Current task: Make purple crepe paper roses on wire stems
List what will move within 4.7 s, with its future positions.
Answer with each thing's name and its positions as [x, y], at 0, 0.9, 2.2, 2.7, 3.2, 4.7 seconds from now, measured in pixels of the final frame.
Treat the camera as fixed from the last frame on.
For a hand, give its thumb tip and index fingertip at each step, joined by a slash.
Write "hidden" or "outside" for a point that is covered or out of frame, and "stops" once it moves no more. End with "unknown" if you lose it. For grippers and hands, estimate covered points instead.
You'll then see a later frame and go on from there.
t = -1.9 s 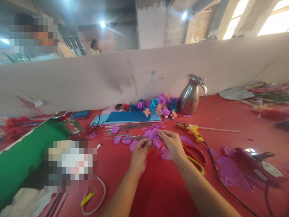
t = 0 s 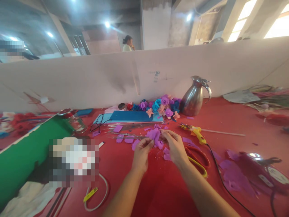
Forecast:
rolled purple crepe paper rose bud: [154, 135] [153, 134] [153, 134] [147, 132] [148, 132] [147, 135]
right hand: [162, 132]/[159, 133] [155, 138]/[153, 138] [155, 139]/[155, 139] [149, 141]/[149, 143] [152, 139]/[152, 142] [154, 143]/[150, 140]

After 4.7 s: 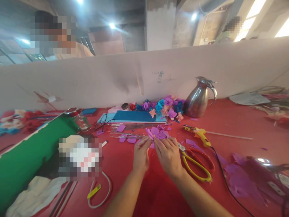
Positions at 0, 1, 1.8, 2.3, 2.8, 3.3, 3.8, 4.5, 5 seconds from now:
rolled purple crepe paper rose bud: [150, 135] [151, 135] [152, 141] [152, 140] [152, 140] [153, 140] [152, 142] [143, 141] [136, 130]
left hand: [153, 141]/[152, 139] [154, 141]/[154, 138] [152, 142]/[153, 143] [154, 141]/[154, 140] [153, 141]/[155, 141] [153, 142]/[156, 142] [153, 142]/[156, 142] [149, 139]/[148, 137] [142, 135]/[142, 135]
right hand: [156, 143]/[153, 140] [156, 143]/[153, 144] [154, 144]/[151, 144] [156, 145]/[150, 142] [157, 145]/[151, 144] [157, 144]/[152, 146] [158, 145]/[152, 146] [157, 140]/[154, 144] [151, 147]/[148, 145]

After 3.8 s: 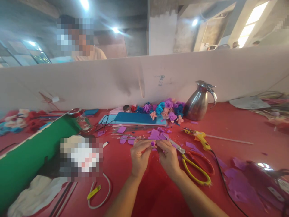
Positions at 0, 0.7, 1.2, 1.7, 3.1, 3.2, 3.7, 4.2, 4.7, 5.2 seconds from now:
rolled purple crepe paper rose bud: [153, 144] [144, 142] [137, 132] [139, 133] [135, 135] [135, 135] [134, 136] [130, 134] [130, 133] [145, 141]
purple crepe paper petal: hidden hidden hidden hidden [139, 146] [139, 146] [138, 147] [138, 149] [141, 145] [151, 160]
left hand: [153, 144]/[156, 144] [149, 140]/[149, 139] [143, 137]/[142, 137] [144, 140]/[142, 140] [136, 146]/[137, 145] [136, 146]/[138, 145] [135, 147]/[136, 145] [141, 140]/[139, 145] [142, 143]/[140, 143] [150, 156]/[148, 155]
right hand: [158, 146]/[152, 148] [157, 142]/[154, 146] [152, 149]/[148, 147] [151, 153]/[146, 153] [143, 149]/[141, 151] [143, 149]/[141, 150] [143, 146]/[141, 148] [145, 143]/[142, 145] [153, 146]/[152, 147] [200, 139]/[205, 143]

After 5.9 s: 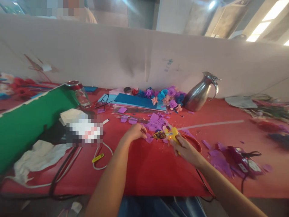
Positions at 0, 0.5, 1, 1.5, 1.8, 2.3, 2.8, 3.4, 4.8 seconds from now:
rolled purple crepe paper rose bud: hidden hidden hidden hidden hidden hidden [150, 126] [152, 114] [160, 119]
purple crepe paper petal: [149, 139] [149, 137] [149, 136] [149, 138] [149, 138] [154, 133] [154, 126] [156, 117] [161, 115]
yellow hot glue gun: [171, 134] [167, 136] [168, 134] [169, 132] [175, 129] [190, 121] stops
left hand: [145, 138]/[146, 135] [147, 139]/[146, 135] [146, 140]/[146, 137] [146, 140]/[146, 136] [146, 140]/[146, 136] [150, 132]/[151, 131] [151, 133]/[152, 129] [152, 120]/[151, 122] [161, 126]/[157, 125]
right hand: [170, 141]/[173, 146] [167, 143]/[166, 143] [168, 140]/[167, 141] [169, 139]/[171, 141] [174, 134]/[177, 138] [186, 121]/[188, 123] unknown

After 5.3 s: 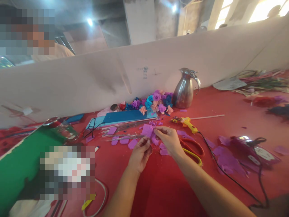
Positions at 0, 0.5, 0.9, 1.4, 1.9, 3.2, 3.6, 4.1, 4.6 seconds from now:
rolled purple crepe paper rose bud: [148, 134] [148, 134] [148, 134] [157, 138] [168, 141] [164, 136] [159, 140] [157, 144] [155, 146]
purple crepe paper petal: [147, 130] [147, 131] [147, 131] [156, 134] [168, 138] [164, 133] [158, 137] [157, 141] [155, 144]
left hand: [152, 142]/[149, 140] [152, 142]/[148, 140] [150, 141]/[145, 139] [161, 146]/[157, 144] [173, 152]/[167, 148] [173, 149]/[167, 142] [170, 155]/[161, 148] [165, 155]/[162, 152] [159, 156]/[155, 149]
right hand: [154, 130]/[152, 131] [154, 130]/[153, 130] [153, 136]/[152, 135] [161, 144]/[160, 143] [173, 149]/[168, 146] [170, 141]/[166, 143] [166, 149]/[162, 143] [166, 154]/[163, 150] [163, 157]/[159, 154]

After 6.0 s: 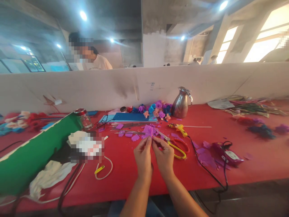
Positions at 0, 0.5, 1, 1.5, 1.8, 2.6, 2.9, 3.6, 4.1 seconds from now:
rolled purple crepe paper rose bud: [149, 133] [151, 133] [151, 134] [152, 135] [153, 135] [152, 136] [153, 135] [150, 134] [146, 126]
purple crepe paper petal: [149, 131] [150, 132] [151, 133] [152, 134] [153, 134] [152, 135] [153, 134] [150, 134] [146, 125]
left hand: [152, 139]/[152, 137] [153, 138]/[152, 136] [152, 139]/[151, 136] [149, 141]/[150, 138] [152, 140]/[152, 138] [149, 140]/[150, 139] [149, 141]/[151, 141] [150, 140]/[151, 140] [146, 130]/[149, 131]
right hand: [153, 141]/[151, 139] [153, 141]/[151, 138] [156, 141]/[154, 137] [151, 141]/[150, 139] [152, 140]/[151, 138] [149, 139]/[149, 140] [149, 140]/[150, 139] [150, 138]/[151, 139] [146, 128]/[147, 129]

